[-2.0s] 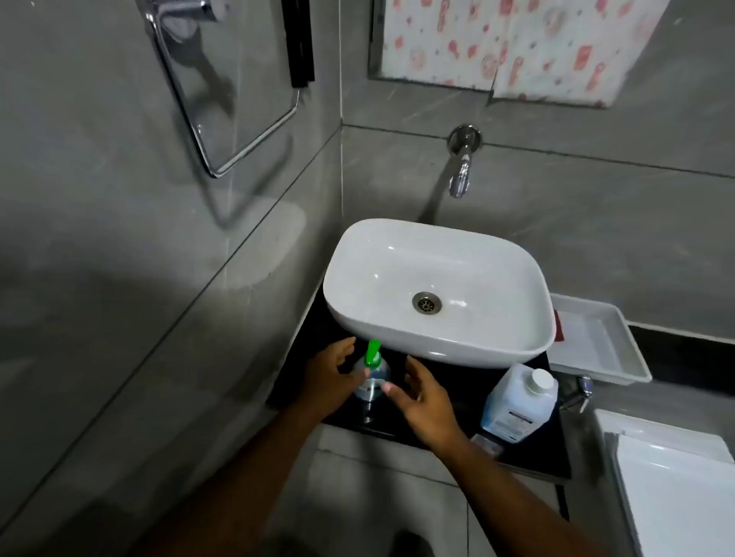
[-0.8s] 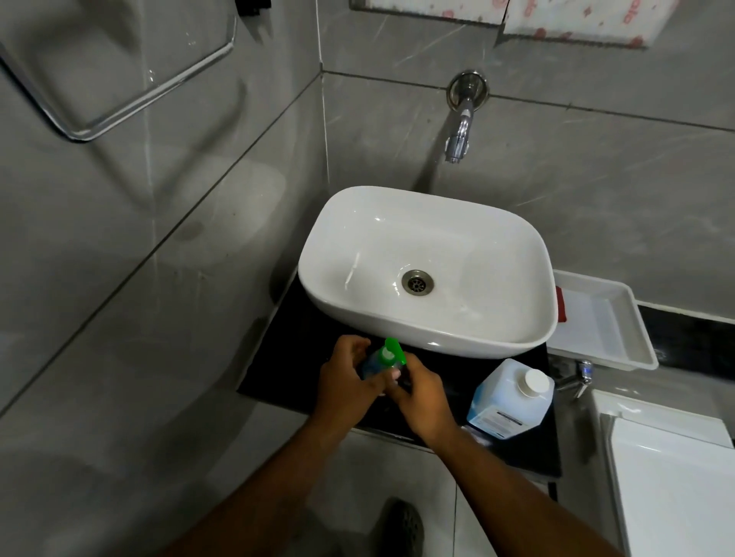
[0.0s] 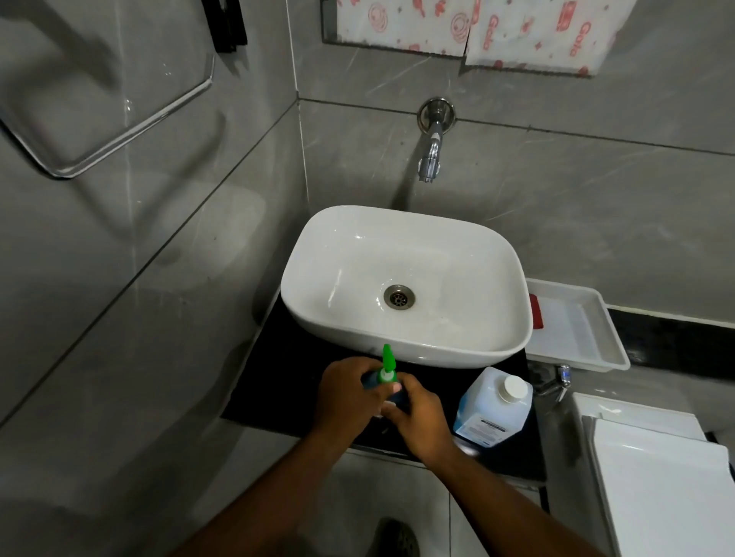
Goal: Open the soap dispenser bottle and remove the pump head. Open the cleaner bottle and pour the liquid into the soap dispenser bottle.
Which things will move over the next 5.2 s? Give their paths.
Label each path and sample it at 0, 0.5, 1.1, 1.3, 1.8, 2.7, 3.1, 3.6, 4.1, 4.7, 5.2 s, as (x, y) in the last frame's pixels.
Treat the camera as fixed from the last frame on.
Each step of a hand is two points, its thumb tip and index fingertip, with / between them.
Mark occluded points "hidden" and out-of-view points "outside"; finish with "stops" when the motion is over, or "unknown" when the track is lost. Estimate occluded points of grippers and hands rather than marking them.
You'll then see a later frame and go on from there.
green pump head with tube: (387, 368) (386, 371) (375, 323) (367, 311) (355, 314) (290, 353) (305, 352) (318, 355) stops
white translucent cleaner bottle: (493, 408) (493, 408) (493, 408) (493, 408) (493, 408) (493, 408) (493, 408) (493, 408) (499, 414) (508, 413) (510, 413)
left hand: (398, 383)/(388, 370) (393, 386)/(379, 360) (387, 331)/(381, 324) (379, 317)/(374, 313) (369, 317)/(366, 316) (304, 354)/(302, 358) (313, 364)/(311, 367) (312, 387)/(308, 397) (516, 391)/(529, 353) (543, 418)/(536, 367) (531, 394)/(523, 366)
right hand: (378, 405)/(382, 383) (376, 401)/(383, 379) (373, 402)/(384, 378) (373, 402)/(384, 378) (375, 403)/(383, 378) (374, 406)/(385, 380) (376, 417)/(406, 373) (427, 452)/(445, 433) (484, 423)/(519, 370) (490, 420)/(515, 382) (492, 424)/(516, 382)

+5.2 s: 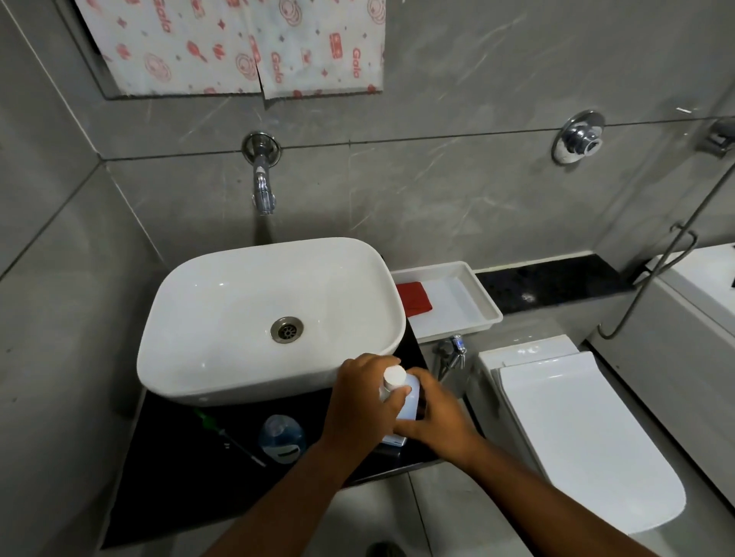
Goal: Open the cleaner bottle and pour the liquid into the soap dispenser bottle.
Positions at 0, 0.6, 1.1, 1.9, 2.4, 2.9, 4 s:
white translucent cleaner bottle: (401, 405) (433, 408) (418, 398) (343, 414) (336, 410) (335, 400) (332, 394)
white screw cap: (394, 377) (389, 396) (385, 401) stops
left hand: (405, 384)/(394, 359) (389, 398)/(389, 383) (374, 423)/(362, 397) (298, 440)/(284, 406) (299, 438)/(291, 409) stops
right hand: (384, 424)/(398, 375) (428, 433)/(438, 381) (409, 427)/(424, 376) (329, 455)/(327, 390) (330, 453)/(321, 381) (335, 441)/(314, 377) (336, 429)/(303, 370)

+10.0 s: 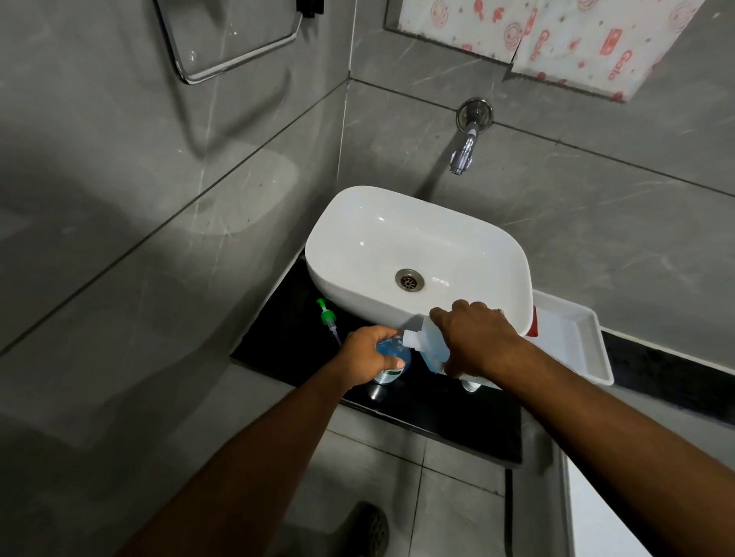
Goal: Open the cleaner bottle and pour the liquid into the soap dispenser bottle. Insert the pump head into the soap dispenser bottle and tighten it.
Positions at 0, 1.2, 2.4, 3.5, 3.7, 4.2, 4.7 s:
white translucent cleaner bottle: (438, 347) (436, 345) (437, 345) (488, 381) (494, 383) (498, 377) (498, 377)
left hand: (404, 366)/(402, 338) (404, 365)/(403, 339) (404, 366)/(402, 338) (403, 363)/(404, 339) (402, 364)/(403, 337) (341, 317)/(330, 324) (329, 317)/(313, 324)
right hand: (447, 372)/(435, 318) (448, 371)/(436, 317) (449, 367)/(436, 315) (479, 399)/(500, 357) (484, 406)/(511, 367) (409, 361)/(431, 325) (389, 365)/(401, 336)

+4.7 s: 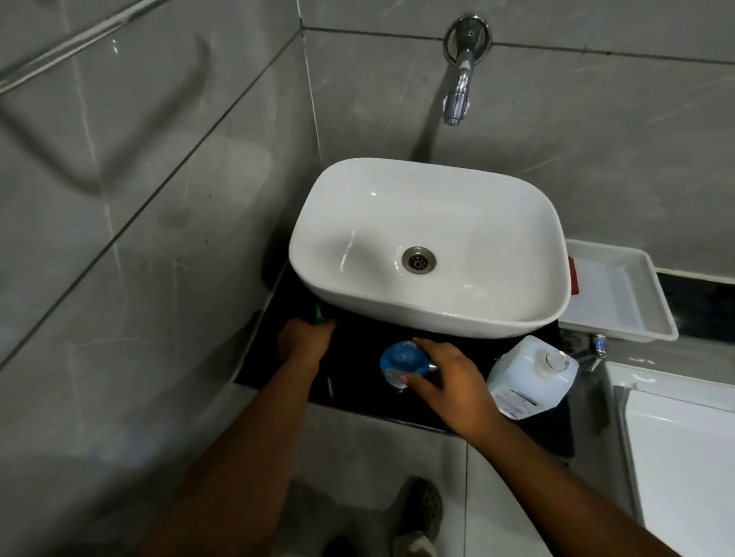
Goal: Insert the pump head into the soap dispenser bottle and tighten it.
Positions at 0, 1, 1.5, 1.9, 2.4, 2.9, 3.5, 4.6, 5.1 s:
green pump head with tube: (318, 317) (398, 285) (408, 336) stops
left hand: (331, 323)/(318, 330) (408, 301)/(399, 277) (409, 357)/(411, 331) (418, 354)/(404, 334) (409, 356)/(404, 328) (412, 357)/(404, 336) (423, 357)/(401, 341) (413, 350)/(406, 339) (403, 363)/(403, 340)
right hand: (403, 375)/(413, 337) (402, 373)/(407, 337) (401, 370)/(405, 343) (403, 370)/(404, 341) (403, 368)/(406, 334) (404, 368)/(407, 335) (400, 369)/(403, 341) (397, 369)/(402, 342) (416, 366)/(414, 344)

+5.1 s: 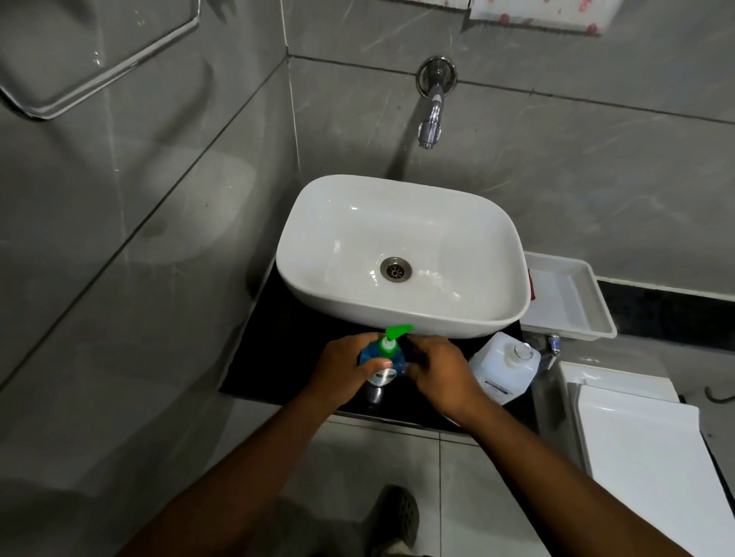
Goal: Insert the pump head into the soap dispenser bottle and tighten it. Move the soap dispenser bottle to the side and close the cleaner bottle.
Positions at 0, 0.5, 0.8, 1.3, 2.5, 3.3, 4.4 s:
clear soap dispenser bottle: (382, 364) (381, 367) (388, 371) (392, 369) (364, 364) (239, 361) (312, 352)
green pump head with tube: (392, 341) (388, 345) (383, 347) (399, 353) (371, 343) (231, 338) (282, 332)
white translucent cleaner bottle: (504, 369) (504, 369) (504, 369) (504, 369) (504, 369) (504, 369) (488, 365)
left hand: (389, 361)/(388, 340) (390, 362)/(387, 334) (407, 391)/(393, 342) (391, 379)/(390, 345) (344, 379)/(358, 347) (246, 397)/(236, 366) (504, 392)/(491, 335)
right hand: (401, 364)/(399, 344) (380, 325)/(405, 342) (388, 348)/(393, 352) (411, 348)/(384, 340) (362, 378)/(372, 347) (258, 379)/(279, 336) (509, 372)/(509, 347)

